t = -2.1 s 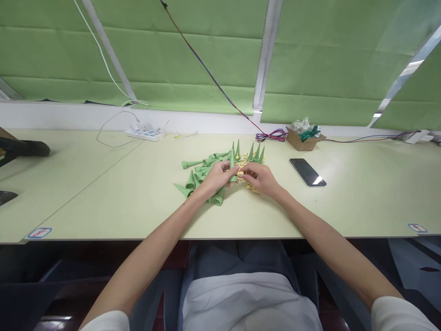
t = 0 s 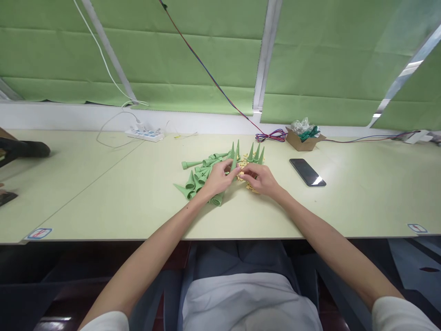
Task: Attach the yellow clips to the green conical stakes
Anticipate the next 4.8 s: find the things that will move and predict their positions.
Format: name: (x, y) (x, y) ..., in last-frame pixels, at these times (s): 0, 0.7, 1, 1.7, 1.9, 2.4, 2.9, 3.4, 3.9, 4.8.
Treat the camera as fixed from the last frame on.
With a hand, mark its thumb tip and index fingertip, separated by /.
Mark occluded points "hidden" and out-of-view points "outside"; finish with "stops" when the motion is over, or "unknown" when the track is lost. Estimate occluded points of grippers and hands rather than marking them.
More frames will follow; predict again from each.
green conical stake: (234, 164) (235, 163) (235, 163) (240, 175) (240, 175) (243, 172) (243, 151) stops
left hand: (241, 168)/(239, 172) (241, 168)/(241, 171) (242, 168)/(240, 171) (245, 179)/(238, 184) (246, 179)/(242, 183) (247, 177)/(241, 171) (240, 176)/(236, 179) (240, 177)/(237, 180) stops
right hand: (240, 175)/(242, 179) (239, 175)/(243, 179) (240, 175)/(242, 178) (243, 167)/(245, 171) (244, 168)/(245, 171) (247, 165)/(247, 170) (246, 142)/(243, 145) (243, 146)/(241, 149) stops

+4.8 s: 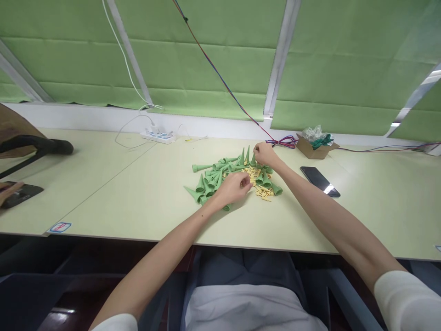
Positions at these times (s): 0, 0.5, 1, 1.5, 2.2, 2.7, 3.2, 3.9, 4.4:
green conical stake: hidden hidden hidden (231, 162) (247, 172) (247, 165) (242, 168) stops
left hand: (252, 184)/(248, 188) (252, 185)/(248, 190) (252, 186)/(246, 190) (257, 185)/(248, 192) (244, 161)/(238, 183) (252, 167)/(247, 171) (250, 167)/(239, 172) (249, 166)/(244, 172) (247, 167)/(241, 169)
right hand: (255, 152)/(252, 156) (238, 162)/(236, 162) (233, 169)/(231, 167) (229, 165)/(225, 157) (249, 178)/(246, 166) (250, 176)/(247, 170) (242, 182)/(245, 173) (245, 181)/(241, 175) (249, 173)/(245, 176)

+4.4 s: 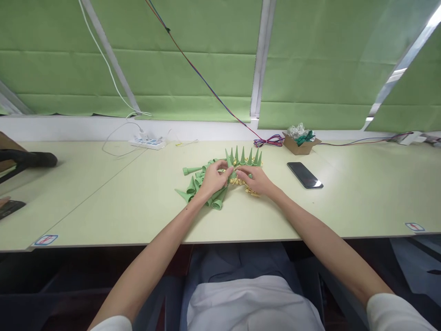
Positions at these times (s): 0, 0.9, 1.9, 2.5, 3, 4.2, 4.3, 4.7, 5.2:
green conical stake: (230, 165) (228, 169) (231, 172) stops
small yellow clip: hidden hidden hidden (240, 178) (240, 168) (236, 170) stops
right hand: (236, 172)/(234, 175) (249, 168)/(246, 169) (243, 182)/(240, 181) (242, 180)/(242, 178) (241, 168)/(241, 169) (238, 171)/(236, 175) stops

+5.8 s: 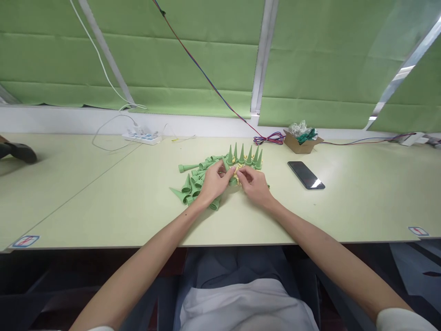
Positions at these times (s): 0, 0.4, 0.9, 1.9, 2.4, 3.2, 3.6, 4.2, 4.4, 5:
green conical stake: (231, 174) (231, 172) (230, 170) (230, 165) (230, 167) (234, 168) (238, 164) (241, 176) (241, 176) (238, 168)
left hand: (238, 168)/(225, 175) (238, 166)/(232, 170) (237, 166)/(233, 171) (237, 168)/(236, 173) (236, 167)/(234, 170) (236, 175)/(240, 168) (234, 162)/(228, 167) (242, 168)/(235, 179) (243, 170)/(234, 176) (241, 172)/(239, 169)
right hand: (237, 172)/(237, 178) (238, 171)/(237, 177) (237, 169)/(242, 180) (238, 171)/(246, 182) (235, 172)/(243, 182) (241, 167)/(244, 177) (245, 163)/(247, 174) stops

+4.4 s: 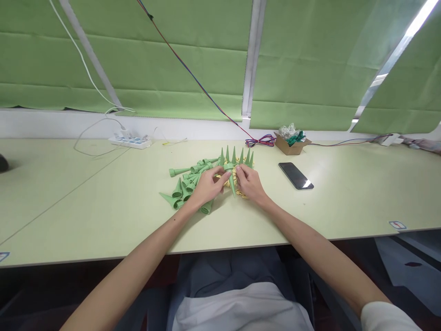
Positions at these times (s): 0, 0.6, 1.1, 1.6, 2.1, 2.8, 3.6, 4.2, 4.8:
green conical stake: (232, 179) (228, 171) (228, 168) (227, 172) (229, 173) (231, 166) (229, 171) (235, 180) (232, 175)
left hand: (233, 173)/(225, 180) (232, 175)/(229, 172) (225, 163)/(228, 181) (225, 164)/(230, 183) (232, 172)/(226, 182) (232, 175)/(234, 173) (228, 165)/(230, 186) (236, 176)/(228, 188) (234, 182)/(225, 182)

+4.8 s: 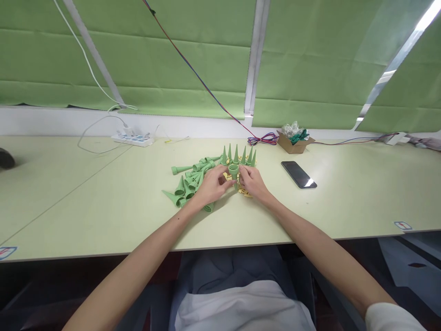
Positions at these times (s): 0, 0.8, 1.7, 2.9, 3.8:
left hand: (237, 180)/(228, 180) (232, 164)/(233, 179) (236, 172)/(230, 178) (229, 163)/(225, 176) (236, 169)/(233, 181)

